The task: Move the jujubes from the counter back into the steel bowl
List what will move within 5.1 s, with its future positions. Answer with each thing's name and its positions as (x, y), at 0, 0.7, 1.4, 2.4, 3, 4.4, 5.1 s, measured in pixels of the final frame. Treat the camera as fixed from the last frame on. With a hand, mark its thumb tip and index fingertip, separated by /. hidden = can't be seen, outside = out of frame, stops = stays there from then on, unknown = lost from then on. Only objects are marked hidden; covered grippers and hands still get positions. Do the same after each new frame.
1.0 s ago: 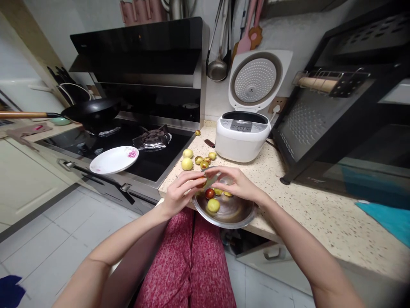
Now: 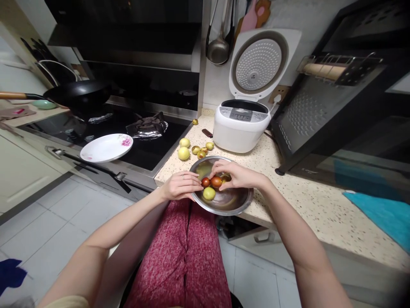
steel bowl: (222, 186) (218, 186) (216, 185) (215, 187) (215, 187) (206, 185) (207, 180)
reddish-brown jujube: (217, 182) (214, 184) (199, 183) stops
yellowish jujube: (209, 145) (209, 145) (207, 145) (217, 170) (217, 178) (211, 179) (211, 179)
brown mottled jujube: (195, 121) (195, 121) (195, 121) (195, 121) (195, 121) (192, 120) (200, 160)
left hand: (196, 202)/(204, 190) (196, 204)/(199, 192) (196, 204)/(193, 193) (193, 205)/(198, 191) (194, 204)/(198, 190) (184, 211)/(180, 191) (188, 202)/(188, 189)
right hand: (217, 190)/(209, 181) (216, 192)/(206, 183) (214, 147)/(210, 144) (219, 175)/(213, 167) (219, 175)/(210, 172) (193, 125)/(188, 125) (205, 165)/(197, 159)

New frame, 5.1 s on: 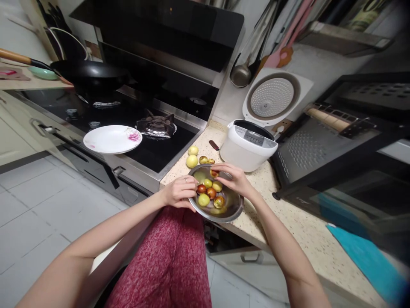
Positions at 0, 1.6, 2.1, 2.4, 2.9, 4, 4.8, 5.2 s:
brown mottled jujube: (214, 173) (214, 186) (214, 186) (214, 186) (214, 186) (214, 186) (214, 186) hidden
red-and-yellow jujube: (211, 162) (211, 162) (216, 159) (224, 159) (217, 181) (216, 188) stops
yellow-green mottled jujube: (209, 165) (209, 165) (209, 165) (209, 165) (209, 165) (211, 163) (221, 159) (205, 176)
left hand: (197, 214)/(196, 199) (186, 197)/(197, 193) (186, 194)/(198, 193) (186, 192)/(198, 193) (186, 191)/(197, 193) (177, 189)/(188, 199) (180, 185)/(193, 195) (181, 184)/(195, 192)
right hand: (216, 179)/(210, 171) (212, 168)/(210, 156) (216, 164)/(210, 156) (225, 165)/(218, 157) (219, 183)/(211, 184) (217, 167)/(211, 162) (220, 164)/(219, 156) (207, 181)/(200, 173)

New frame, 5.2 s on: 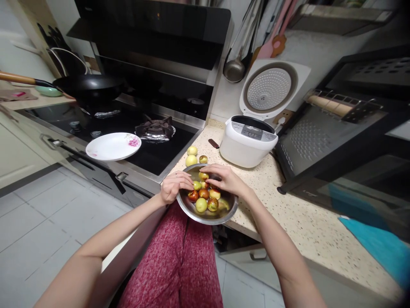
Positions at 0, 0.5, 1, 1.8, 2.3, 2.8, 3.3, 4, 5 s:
yellow-green mottled jujube: (204, 175) (198, 177) (197, 181) stops
green-brown mottled jujube: (203, 159) (203, 159) (203, 159) (223, 158) (212, 179) (210, 179) stops
large yellow-green round fruit: (191, 161) (191, 161) (191, 161) (191, 161) (191, 161) (191, 161) (191, 161) hidden (183, 153)
left hand: (178, 185)/(194, 192) (179, 184)/(195, 192) (178, 185)/(195, 192) (178, 184)/(194, 192) (178, 184)/(195, 192) (178, 184)/(195, 192) (179, 185)/(195, 192) (193, 168)/(200, 156) (187, 161)/(186, 150)
right hand: (206, 180)/(199, 173) (206, 182)/(196, 179) (213, 158)/(207, 154) (221, 163)/(217, 154) (213, 182)/(205, 177) (214, 180)/(207, 180) stops

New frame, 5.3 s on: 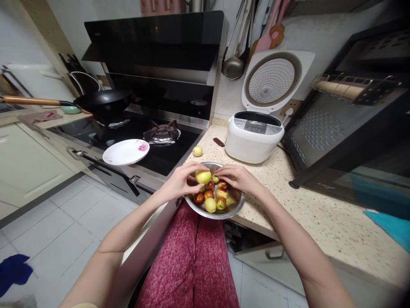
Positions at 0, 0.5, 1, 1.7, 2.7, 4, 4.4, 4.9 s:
large yellow-green round fruit: (203, 176) (208, 186) stops
pale yellow round fruit: (197, 151) (197, 151) (197, 151) (197, 151) (215, 147) (220, 182) stops
left hand: (203, 184)/(210, 171) (209, 195)/(217, 181) (193, 178)/(205, 179) (189, 179)/(204, 179) (188, 179)/(204, 180) (187, 180)/(203, 179) (187, 179)/(202, 178) (210, 216)/(222, 194)
right hand: (220, 178)/(212, 179) (220, 177)/(213, 179) (220, 176)/(213, 177) (205, 154)/(199, 151) (218, 153)/(211, 145) (219, 192)/(213, 175) (230, 166)/(227, 166) (228, 166)/(225, 167)

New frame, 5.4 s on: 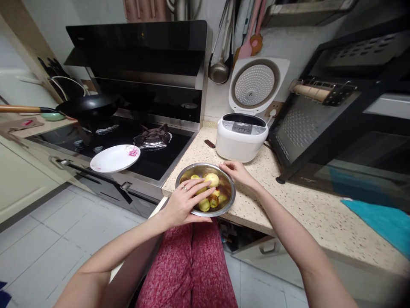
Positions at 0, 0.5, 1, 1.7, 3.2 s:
steel bowl: (206, 190) (203, 171) (206, 162) (206, 157) (211, 153)
left hand: (211, 224)/(216, 188) (207, 195)/(198, 159) (207, 185)/(195, 153) (206, 174)/(192, 152) (208, 178)/(197, 153)
right hand: (218, 165)/(224, 175) (220, 163)/(227, 173) (219, 161)/(226, 172) (216, 153)/(223, 163) (218, 141)/(220, 149)

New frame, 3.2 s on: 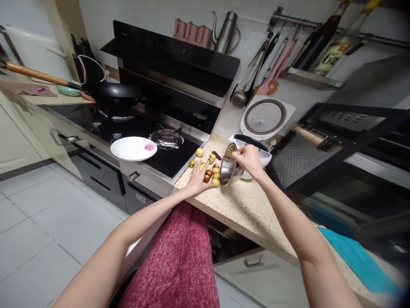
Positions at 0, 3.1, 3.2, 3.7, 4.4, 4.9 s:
steel bowl: (227, 164) (227, 199) (227, 198) stops
pale yellow round fruit: (200, 152) hidden hidden (206, 169) stops
left hand: (216, 186)/(209, 161) (209, 181)/(219, 182) (209, 180)/(218, 182) (202, 167)/(208, 168) (210, 176)/(214, 182) (213, 181)/(216, 186)
right hand: (236, 156)/(238, 163) (201, 137)/(203, 132) (202, 142)/(204, 136) (216, 171)/(212, 165) (226, 172)/(221, 168) (224, 173)/(219, 169)

